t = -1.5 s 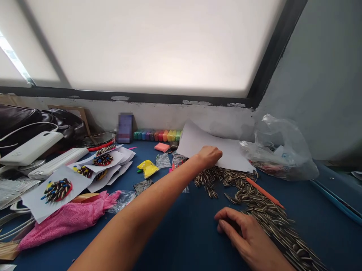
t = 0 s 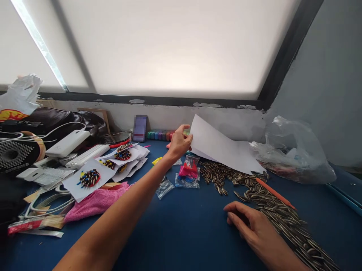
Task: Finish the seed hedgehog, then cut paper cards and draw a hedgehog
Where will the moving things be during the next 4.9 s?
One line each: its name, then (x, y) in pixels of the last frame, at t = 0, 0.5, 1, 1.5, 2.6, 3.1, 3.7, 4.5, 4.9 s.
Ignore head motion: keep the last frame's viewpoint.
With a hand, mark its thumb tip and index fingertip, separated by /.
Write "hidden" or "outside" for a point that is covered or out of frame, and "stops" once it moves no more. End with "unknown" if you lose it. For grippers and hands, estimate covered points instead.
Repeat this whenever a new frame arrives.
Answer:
white paper sheet: (219, 148) (233, 174) (243, 162) (200, 228) (211, 202) (201, 204) (202, 205) (206, 211) (201, 216)
left hand: (191, 135)/(191, 128) (223, 168)/(223, 176) (193, 183)/(199, 176) (188, 185)/(191, 168) (179, 203)/(181, 202) (179, 202)/(178, 193) (201, 236)/(208, 210) (202, 199)/(208, 179) (219, 190)/(211, 196)
right hand: (226, 210)/(223, 216) (225, 197)/(225, 177) (254, 189)/(240, 180) (231, 243)/(217, 228) (246, 226)/(242, 218) (210, 238)/(204, 213) (221, 218)/(213, 200) (225, 190)/(220, 186) (233, 196)/(228, 198)

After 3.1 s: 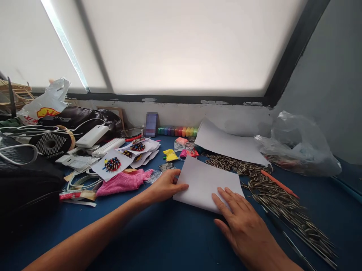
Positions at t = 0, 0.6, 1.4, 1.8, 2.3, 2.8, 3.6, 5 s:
white paper sheet: (208, 186) (209, 189) (213, 189) (208, 191) (209, 195) (210, 197) (210, 200) (208, 191)
left hand: (188, 185)/(187, 179) (208, 213)/(214, 193) (209, 179)/(214, 164) (224, 172)/(217, 177) (226, 179)/(212, 180) (226, 176)/(220, 182) (224, 177)/(216, 183) (221, 166)/(215, 173)
right hand: (216, 215)/(210, 195) (226, 199)/(218, 186) (230, 173)/(225, 172) (235, 173)/(232, 178) (238, 174)/(235, 186) (237, 175)/(236, 187) (235, 175)/(230, 185) (237, 172)/(239, 177)

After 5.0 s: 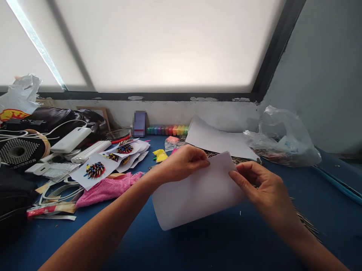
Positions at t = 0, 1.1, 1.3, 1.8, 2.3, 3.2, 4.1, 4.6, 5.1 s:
white paper sheet: (201, 190) (206, 204) (207, 205) (207, 207) (210, 209) (208, 210) (213, 205) (211, 204) (215, 196)
left hand: (212, 164)/(207, 172) (220, 173)/(213, 182) (220, 174)/(213, 182) (223, 173)/(210, 183) (222, 174)/(212, 186) (222, 176)/(213, 187) (212, 176)/(206, 183) (213, 176)/(204, 183) (206, 173)/(199, 178)
right hand: (228, 170)/(231, 174) (234, 169)/(233, 180) (234, 169)/(237, 178) (235, 169)/(240, 180) (238, 169)/(242, 180) (234, 166)/(234, 164) (235, 168)/(235, 176) (233, 167)/(232, 176) (237, 163)/(239, 172)

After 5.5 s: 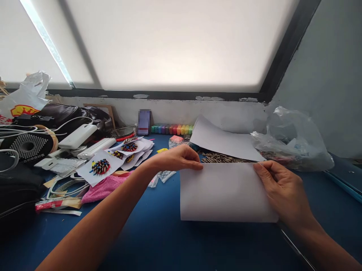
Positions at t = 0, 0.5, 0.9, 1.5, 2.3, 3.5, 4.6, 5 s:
white paper sheet: (225, 192) (218, 177) (211, 181) (209, 194) (213, 209) (214, 209) (207, 215) (207, 213)
left hand: (208, 169)/(198, 173) (204, 152)/(201, 157) (184, 177)/(183, 186) (176, 200)/(178, 211) (177, 183)/(186, 190) (208, 215)/(200, 183) (207, 235)/(205, 186) (210, 248)/(207, 184)
right hand: (252, 163)/(253, 173) (255, 162)/(253, 170) (253, 188)/(246, 187) (244, 226)/(240, 239) (200, 245)/(191, 249) (201, 247)/(190, 253) (201, 221)/(192, 201) (195, 213)/(198, 184)

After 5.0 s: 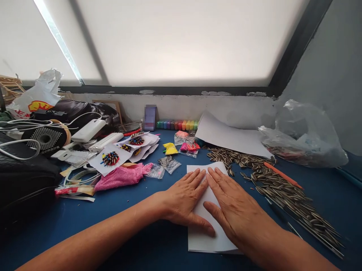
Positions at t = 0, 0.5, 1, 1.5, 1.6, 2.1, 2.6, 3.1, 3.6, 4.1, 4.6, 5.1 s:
right hand: (202, 203)/(204, 176) (243, 188)/(229, 180) (234, 169)/(225, 161) (199, 190)/(205, 171) (202, 189)/(207, 171) (205, 187)/(213, 169) (209, 187)/(215, 169) (200, 197)/(208, 175) (217, 207)/(219, 182) (206, 199)/(212, 175) (209, 190)/(216, 171) (212, 197)/(218, 176)

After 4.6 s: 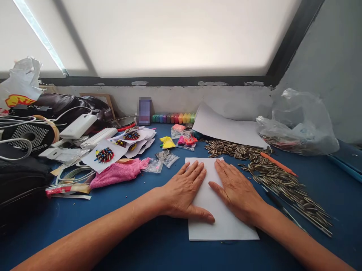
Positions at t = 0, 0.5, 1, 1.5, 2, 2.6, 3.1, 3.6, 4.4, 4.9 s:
white paper sheet: (214, 196) (215, 196) (216, 195) (218, 192) (206, 190) (215, 156) (212, 152) (233, 137) (244, 139) (223, 152)
left hand: (216, 225)/(208, 171) (216, 224)/(209, 170) (216, 219)/(209, 172) (207, 177)/(195, 148) (203, 161)/(199, 168) (192, 143)/(194, 139) (221, 165)/(229, 149) (190, 138)/(198, 128) (205, 150)/(210, 137) (194, 155)/(196, 145)
right hand: (208, 181)/(214, 164) (211, 188)/(216, 168) (227, 172)/(229, 171) (227, 155)/(232, 165) (235, 161)/(242, 172) (243, 164)/(241, 167) (236, 163)/(234, 171) (257, 151)/(255, 159) (261, 166)/(250, 158) (239, 168)/(241, 172)

